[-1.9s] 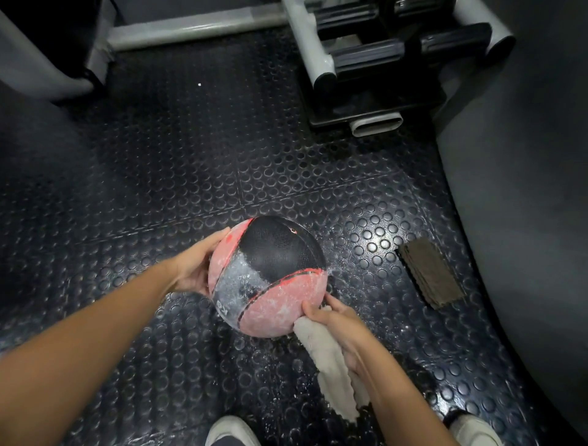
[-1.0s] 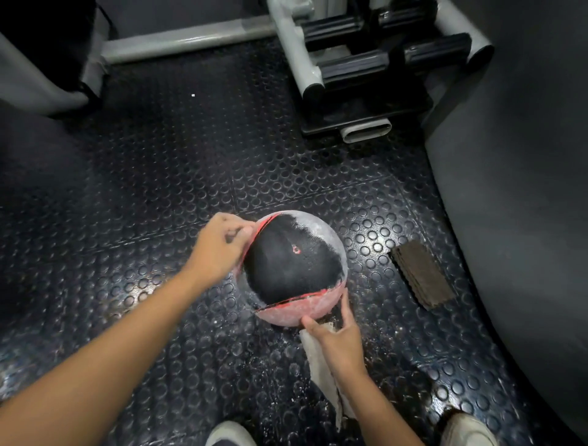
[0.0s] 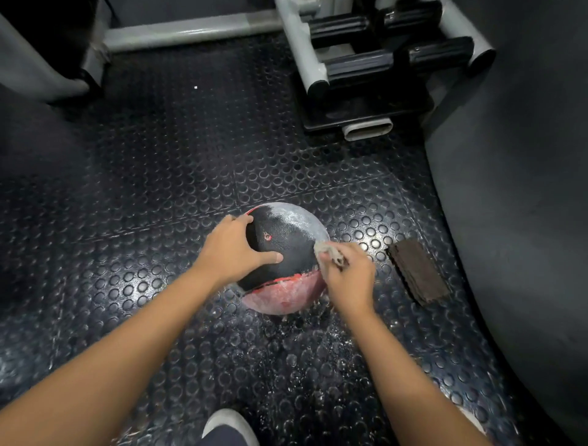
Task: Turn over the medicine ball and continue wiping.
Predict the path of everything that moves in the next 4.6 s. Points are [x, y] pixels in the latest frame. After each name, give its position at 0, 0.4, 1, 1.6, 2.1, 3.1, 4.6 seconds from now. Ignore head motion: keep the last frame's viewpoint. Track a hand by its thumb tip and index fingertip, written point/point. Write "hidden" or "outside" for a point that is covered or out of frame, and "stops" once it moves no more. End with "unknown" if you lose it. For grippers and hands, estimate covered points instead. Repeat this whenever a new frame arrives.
light gray cleaning cloth: [328, 256] [322, 251] [320, 255] [334, 278] [338, 272] [336, 248] [321, 226]
left hand: [283, 256]/[253, 214] [285, 246]/[256, 212] [281, 237]/[258, 223] [281, 251]/[259, 215] [281, 256]/[259, 216] [282, 256]/[260, 207] [286, 258]/[265, 214]
right hand: [320, 254]/[319, 247] [319, 252]/[315, 258] [320, 240]/[320, 254] [326, 246]/[340, 262] [331, 242]/[340, 256] [331, 226]/[334, 240] [317, 221]/[327, 235]

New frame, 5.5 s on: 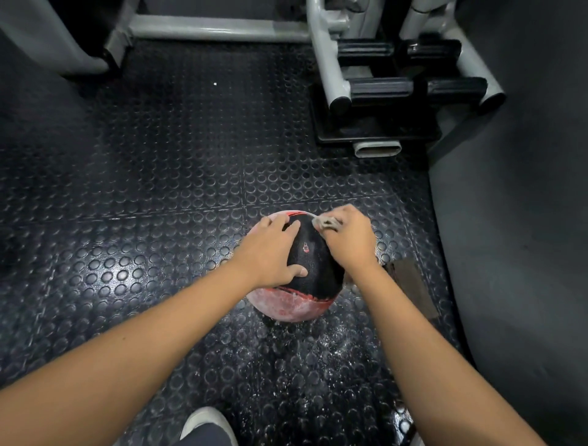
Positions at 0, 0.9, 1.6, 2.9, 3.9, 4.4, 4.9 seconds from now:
red and black medicine ball: [293, 266] [293, 267] [294, 268] [297, 278] stops
light gray cleaning cloth: [328, 225] [337, 251] [331, 231] [337, 250] [347, 240] [310, 245] [343, 236]
left hand: [309, 268]/[299, 216] [312, 268]/[306, 215] [308, 271]/[299, 219] [319, 279]/[294, 225] [321, 281]/[300, 226] [318, 279]/[276, 212] [319, 275]/[289, 219]
right hand: [323, 226]/[317, 229] [334, 248]/[317, 245] [329, 233]/[314, 227] [328, 249]/[337, 240] [353, 246]/[335, 240] [323, 248]/[295, 236] [343, 238]/[326, 232]

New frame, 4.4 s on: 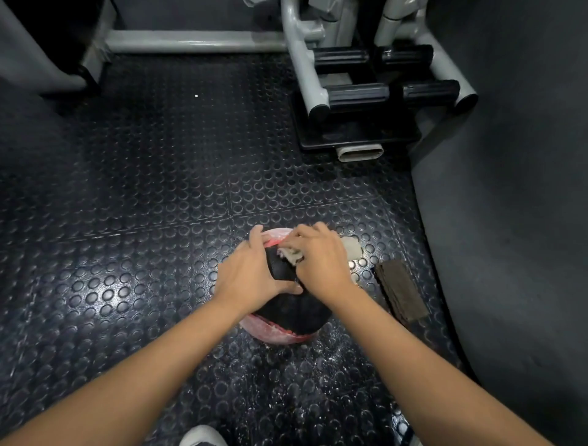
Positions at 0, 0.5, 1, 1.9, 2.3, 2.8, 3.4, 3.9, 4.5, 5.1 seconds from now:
light gray cleaning cloth: [296, 253] [328, 241] [323, 252] [322, 271] [312, 271] [316, 275] [325, 270] [327, 274] [350, 284] [318, 236]
left hand: [305, 287]/[259, 222] [305, 283]/[273, 228] [301, 271]/[277, 226] [294, 266]/[274, 226] [286, 261]/[267, 229] [283, 259]/[264, 229] [276, 264]/[261, 230] [276, 263]/[260, 229] [285, 259]/[263, 226] [291, 262]/[265, 232]
right hand: [309, 256]/[280, 245] [329, 244]/[312, 239] [327, 256]/[308, 246] [324, 274]/[306, 259] [318, 274]/[296, 260] [327, 285]/[304, 263] [320, 273]/[310, 260] [322, 277]/[313, 264] [345, 255]/[346, 246] [323, 239]/[311, 245]

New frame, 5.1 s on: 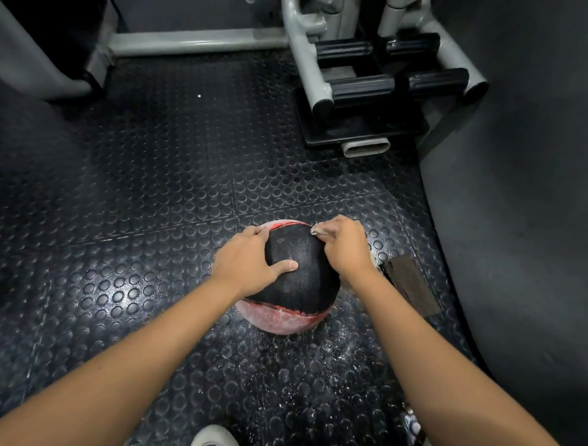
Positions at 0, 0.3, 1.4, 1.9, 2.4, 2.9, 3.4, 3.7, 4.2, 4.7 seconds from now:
red and black medicine ball: [286, 277] [284, 277] [284, 276] [283, 276] [270, 279] [266, 287] [276, 287] [276, 281] [277, 282] [276, 277]
light gray cleaning cloth: [324, 234] [330, 265] [312, 253] [312, 230] [348, 299] [296, 266] [322, 252] [338, 299] [324, 244] [356, 303]
left hand: [297, 261]/[271, 231] [300, 261]/[272, 234] [302, 286]/[274, 230] [297, 287]/[271, 231] [249, 303]/[252, 239] [242, 311]/[239, 244] [265, 300]/[257, 239] [262, 291]/[256, 245] [269, 294]/[250, 246] [265, 283]/[255, 235]
right hand: [329, 237]/[318, 244] [336, 285]/[322, 267] [320, 271]/[303, 267] [309, 238]/[301, 234] [339, 270]/[333, 263] [301, 274]/[290, 254] [330, 257]/[310, 248] [336, 298]/[327, 283] [314, 236]/[309, 238] [361, 265]/[352, 262]

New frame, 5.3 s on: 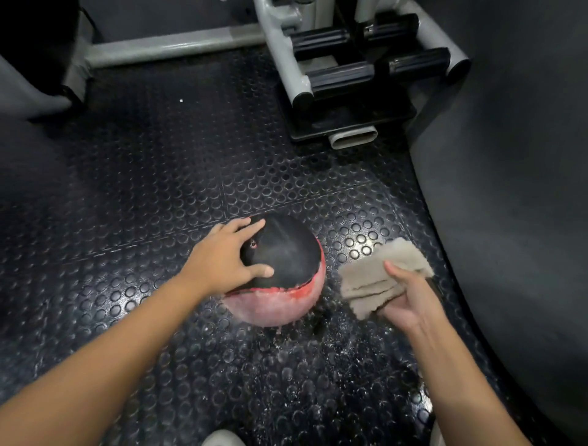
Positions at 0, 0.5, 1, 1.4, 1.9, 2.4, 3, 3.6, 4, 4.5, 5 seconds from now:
red and black medicine ball: [273, 269] [279, 252] [282, 259] [285, 255] [282, 255] [280, 254] [278, 249] [282, 254] [281, 259] [280, 273] [282, 271]
light gray cleaning cloth: [381, 276] [398, 261] [374, 276] [315, 250] [314, 229] [307, 224] [304, 253] [316, 243] [318, 239] [333, 254] [313, 254]
left hand: [274, 267]/[263, 215] [277, 229]/[259, 202] [283, 261]/[285, 212] [292, 247]/[286, 203] [290, 246]/[284, 203] [287, 243]/[281, 201] [277, 233]/[267, 198] [281, 248]/[273, 206] [279, 256]/[274, 212] [290, 279]/[260, 216] [291, 266]/[266, 219]
right hand: [379, 266]/[383, 263] [463, 250]/[403, 246] [365, 284]/[385, 249] [300, 269]/[316, 242] [312, 233]/[309, 226] [308, 229]/[303, 225] [298, 260]/[298, 252] [310, 234]/[307, 233] [307, 231]/[308, 230] [321, 230]/[315, 229] [307, 261]/[298, 256]

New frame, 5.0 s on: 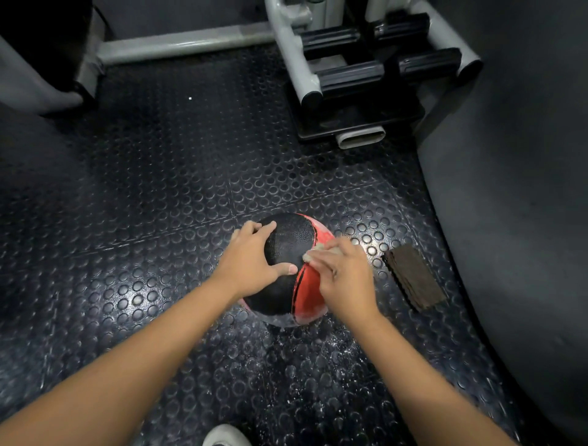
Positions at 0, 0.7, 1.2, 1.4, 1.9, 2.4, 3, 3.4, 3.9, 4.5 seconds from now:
red and black medicine ball: [288, 269] [288, 274] [289, 271] [287, 271] [285, 272] [289, 269] [285, 265] [284, 267] [275, 274] [277, 288]
light gray cleaning cloth: [320, 253] [315, 229] [307, 226] [305, 247] [306, 247] [323, 247] [329, 240] [329, 251] [321, 260] [315, 241]
left hand: [298, 265]/[274, 217] [297, 278]/[277, 223] [301, 265]/[277, 216] [298, 266]/[275, 217] [288, 270]/[268, 220] [294, 261]/[273, 216] [285, 255]/[262, 216] [287, 260]/[263, 221] [280, 278]/[259, 222] [288, 306]/[270, 236]
right hand: [313, 260]/[304, 254] [314, 230]/[307, 230] [307, 222]/[300, 224] [298, 258]/[293, 256] [301, 254]/[297, 248] [317, 246]/[312, 242] [322, 237]/[319, 231] [321, 249]/[318, 245] [305, 241]/[306, 235] [312, 236]/[305, 237]

